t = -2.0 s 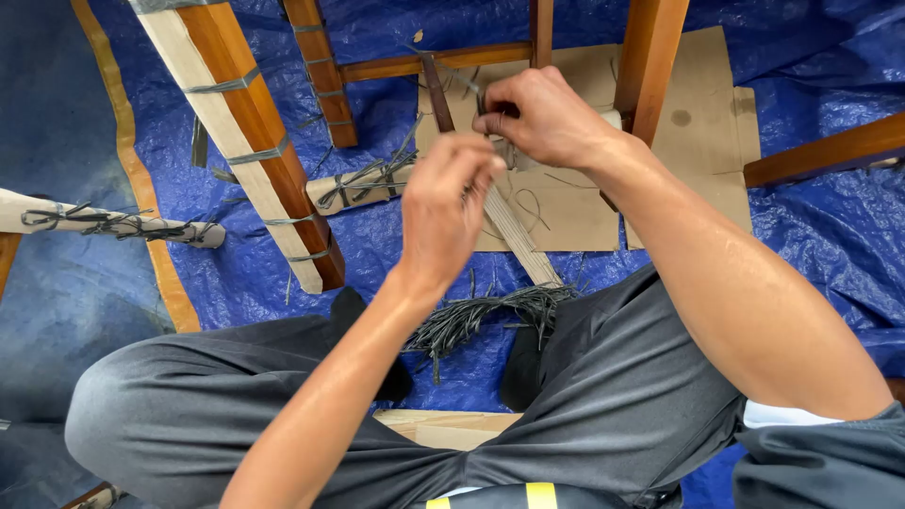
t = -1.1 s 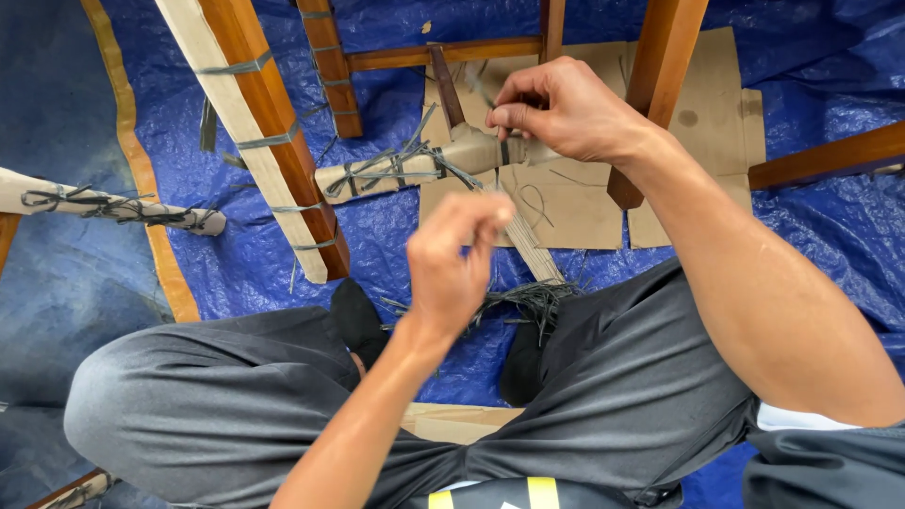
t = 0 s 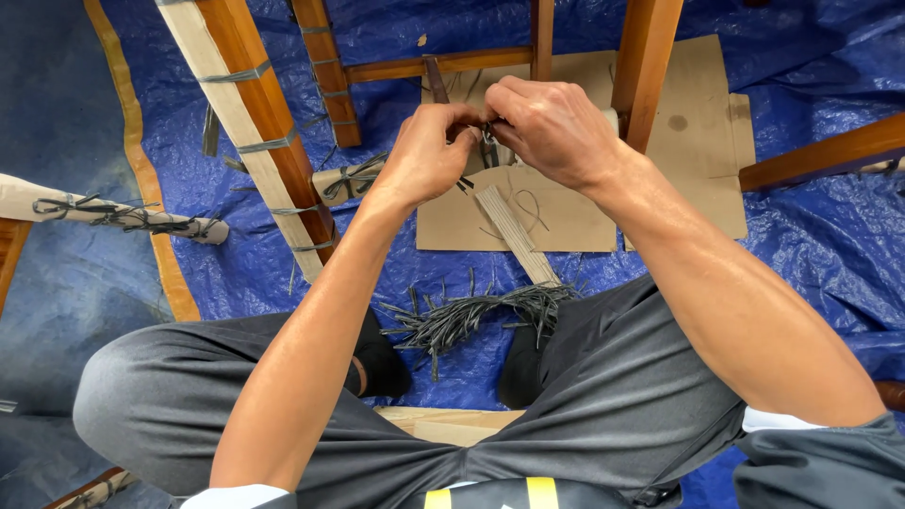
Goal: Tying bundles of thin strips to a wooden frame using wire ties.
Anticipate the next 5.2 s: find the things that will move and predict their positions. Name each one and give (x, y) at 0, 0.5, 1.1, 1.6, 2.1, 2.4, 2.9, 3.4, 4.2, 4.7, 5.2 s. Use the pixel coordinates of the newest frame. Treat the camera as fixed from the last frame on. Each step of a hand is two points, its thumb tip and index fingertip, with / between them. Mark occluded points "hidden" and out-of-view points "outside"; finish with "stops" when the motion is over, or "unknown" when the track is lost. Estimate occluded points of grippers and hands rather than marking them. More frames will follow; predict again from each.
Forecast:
gray tie strip: (486, 140) (497, 149) (488, 167) (502, 150) (506, 147) (511, 147) (501, 147) (506, 145) (504, 147) stops
left hand: (473, 131)/(481, 118) (472, 198)/(480, 183) (486, 195)/(475, 196) (505, 130)/(496, 131) (493, 141)/(493, 135) (498, 145)/(494, 139) (501, 142)/(492, 134) (497, 145)/(491, 135) (492, 148)/(483, 148) (486, 140)/(479, 137) (484, 137)/(477, 130)
right hand: (491, 132)/(500, 117) (504, 101)/(510, 91) (501, 175)/(498, 157) (502, 167)/(499, 154) (513, 145)/(520, 139) (524, 130)/(530, 141) (510, 141)/(509, 146) (514, 143)/(510, 149) (515, 141)/(510, 145) (531, 156)/(535, 160) (521, 183)/(520, 191)

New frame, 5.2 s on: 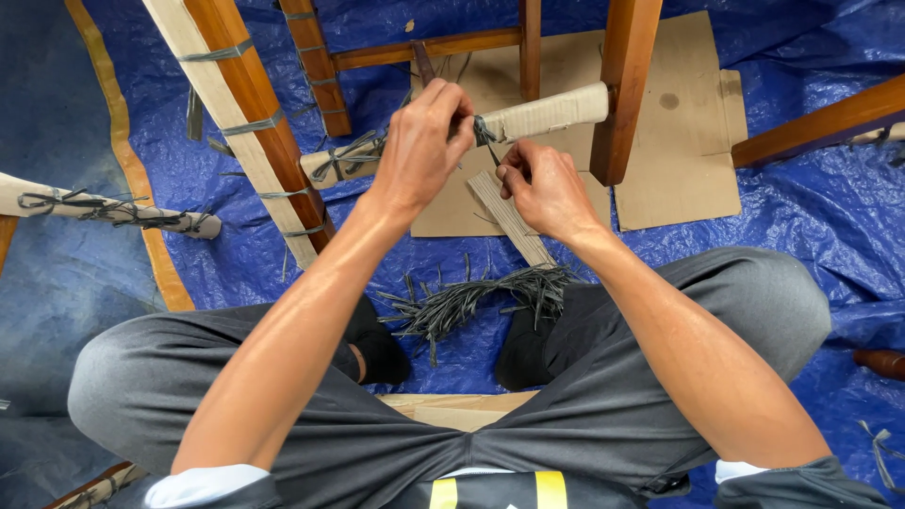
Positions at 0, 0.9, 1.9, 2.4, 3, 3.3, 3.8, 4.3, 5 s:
bundle of gray tie strips: (475, 294) (475, 294) (423, 266) (428, 271) (431, 268) (430, 261) (439, 253) (455, 243) (460, 240)
left hand: (465, 118)/(458, 111) (437, 137)/(446, 110) (400, 251)/(403, 230) (405, 243)/(402, 240) (422, 249)/(418, 248) (408, 237)/(406, 234) (365, 240)/(380, 213) (375, 239)/(372, 217) (394, 233)/(388, 233)
right hand: (505, 165)/(505, 174) (522, 214)/(519, 210) (463, 270)/(465, 256) (461, 270)/(460, 257) (460, 268)/(459, 254) (458, 263)/(458, 251) (469, 254)/(467, 246) (492, 241)/(489, 238) (493, 240)/(491, 239)

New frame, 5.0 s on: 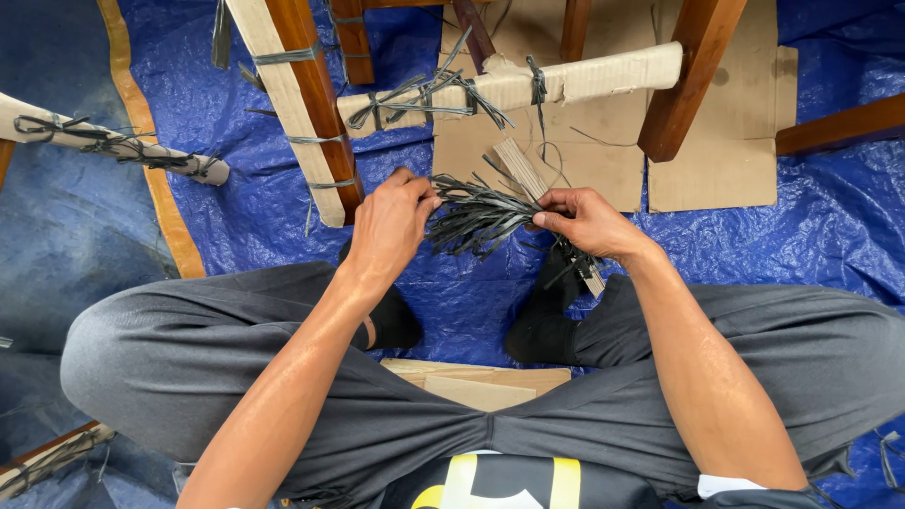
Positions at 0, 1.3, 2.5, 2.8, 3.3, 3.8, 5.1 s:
bundle of gray tie strips: (502, 216) (547, 263) stops
gray tie strip: (441, 189) (586, 157) (614, 106) (644, 76) (617, 80) (602, 91) (636, 45)
left hand: (439, 201)/(431, 199) (612, 96)/(610, 60) (631, 54)/(612, 53) (642, 51)/(634, 42) (614, 53)/(614, 31) (620, 42)/(595, 44) (642, 12)/(640, 9)
right hand: (536, 220)/(531, 219) (601, 187)/(587, 199) (615, 109)/(596, 135) (685, 25)/(673, 58) outside (581, 147)/(599, 122) outside

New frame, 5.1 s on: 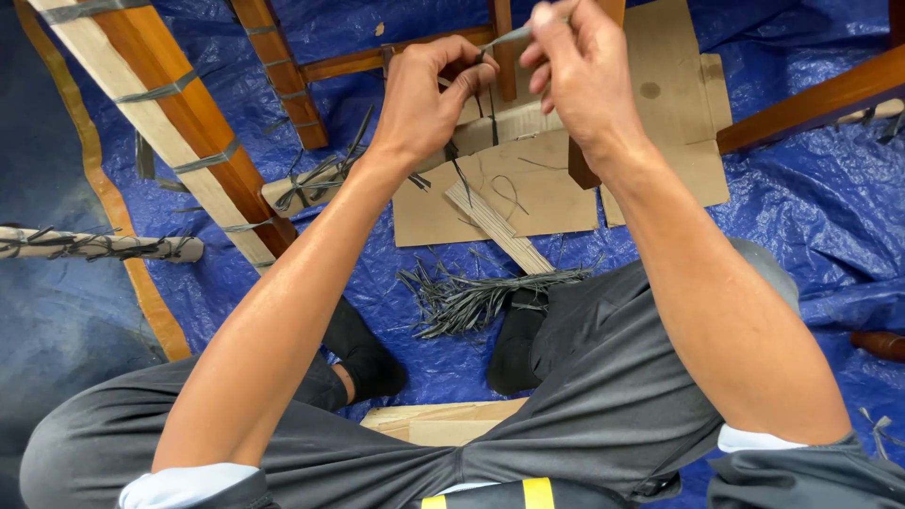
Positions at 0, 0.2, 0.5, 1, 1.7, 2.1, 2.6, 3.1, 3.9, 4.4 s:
gray tie strip: (491, 99) (481, 87) (490, 118) (495, 110) (494, 123) (494, 126) (493, 114) (497, 90) (494, 108) (492, 116)
left hand: (490, 69)/(490, 66) (488, 54)/(479, 63) (477, 65)/(463, 70) (468, 87)/(489, 61) (473, 95)/(469, 94) (457, 59)/(453, 57) (494, 40)/(490, 27) (503, 154)/(494, 117) (489, 97)/(478, 92) (483, 88)/(467, 83)
right hand: (541, 14)/(531, 36) (485, 105)/(488, 102) (502, 82)/(495, 86) (491, 99)/(494, 109) (500, 96)/(506, 90) (504, 138)/(514, 133) (487, 106)/(484, 100) (498, 87)/(496, 89) (488, 90)/(494, 89) (488, 97)/(495, 106)

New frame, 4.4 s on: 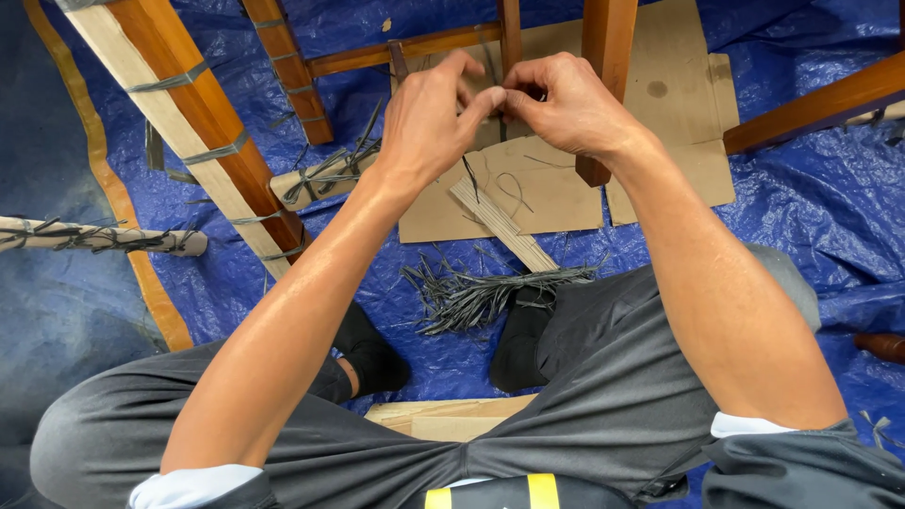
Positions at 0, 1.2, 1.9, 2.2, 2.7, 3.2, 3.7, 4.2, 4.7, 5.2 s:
bundle of gray tie strips: (488, 290) (488, 290) (488, 290) (488, 290) (488, 290) (465, 293) (460, 288) (463, 290) (477, 274) (521, 284)
gray tie strip: hidden hidden hidden hidden hidden hidden hidden (412, 284) (386, 277) (252, 289)
left hand: (494, 85)/(478, 79) (486, 95)/(489, 79) (482, 97)/(467, 98) (480, 96)/(465, 96) (430, 102)/(431, 88) (405, 272)/(410, 265) (378, 269)/(381, 273) (398, 281)/(416, 299) (362, 273)/(370, 274) (282, 274)/(278, 269)
right hand: (499, 94)/(506, 103) (504, 100)/(510, 80) (524, 122)/(528, 110) (525, 133)/(535, 125) (485, 273)/(490, 256) (503, 293)/(500, 280) (489, 290)/(479, 268) (490, 291)/(483, 276) (501, 285)/(498, 270) (545, 278)/(548, 257)

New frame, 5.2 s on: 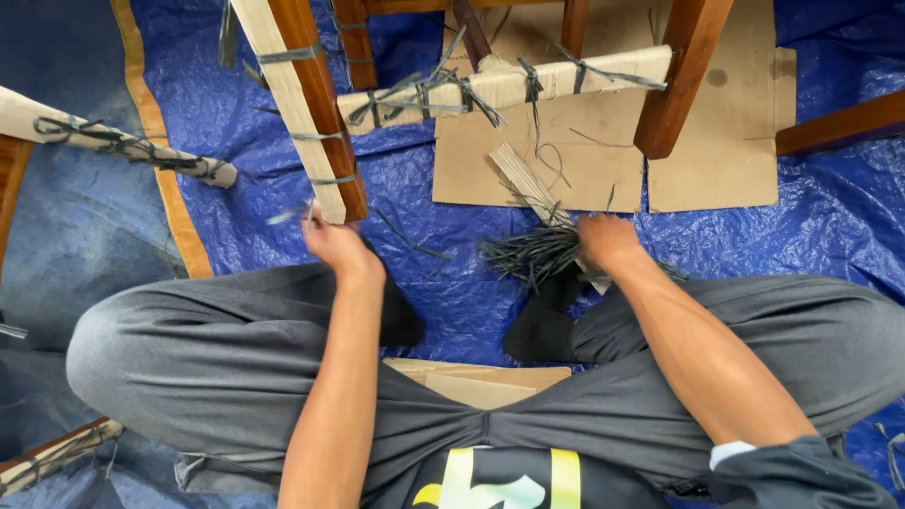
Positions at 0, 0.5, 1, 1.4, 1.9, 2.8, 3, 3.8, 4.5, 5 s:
bundle of gray tie strips: (552, 253) (566, 240) stops
gray tie strip: (294, 213) (480, 195) (612, 102) (616, 107) (614, 108) (640, 69) (640, 38) (626, 66) (617, 90) (643, 73)
left hand: (326, 203)/(322, 197) (450, 179)/(462, 183) (645, 5)/(633, 2) (607, 84)/(617, 45) (630, 29)/(598, 38) (635, 14)/(626, 17) (637, 19)/(632, 16) (629, 47)/(613, 41) (617, 27)/(607, 31) (659, 9)/(640, 8)
right hand: (580, 248)/(584, 228) (520, 213)/(516, 231) (608, 123)/(590, 126) (626, 95)/(603, 88) (635, 60)/(603, 88) (665, 36)/(668, 60) outside/(645, 22) outside (610, 143)/(591, 155) (732, 79)/(731, 87)

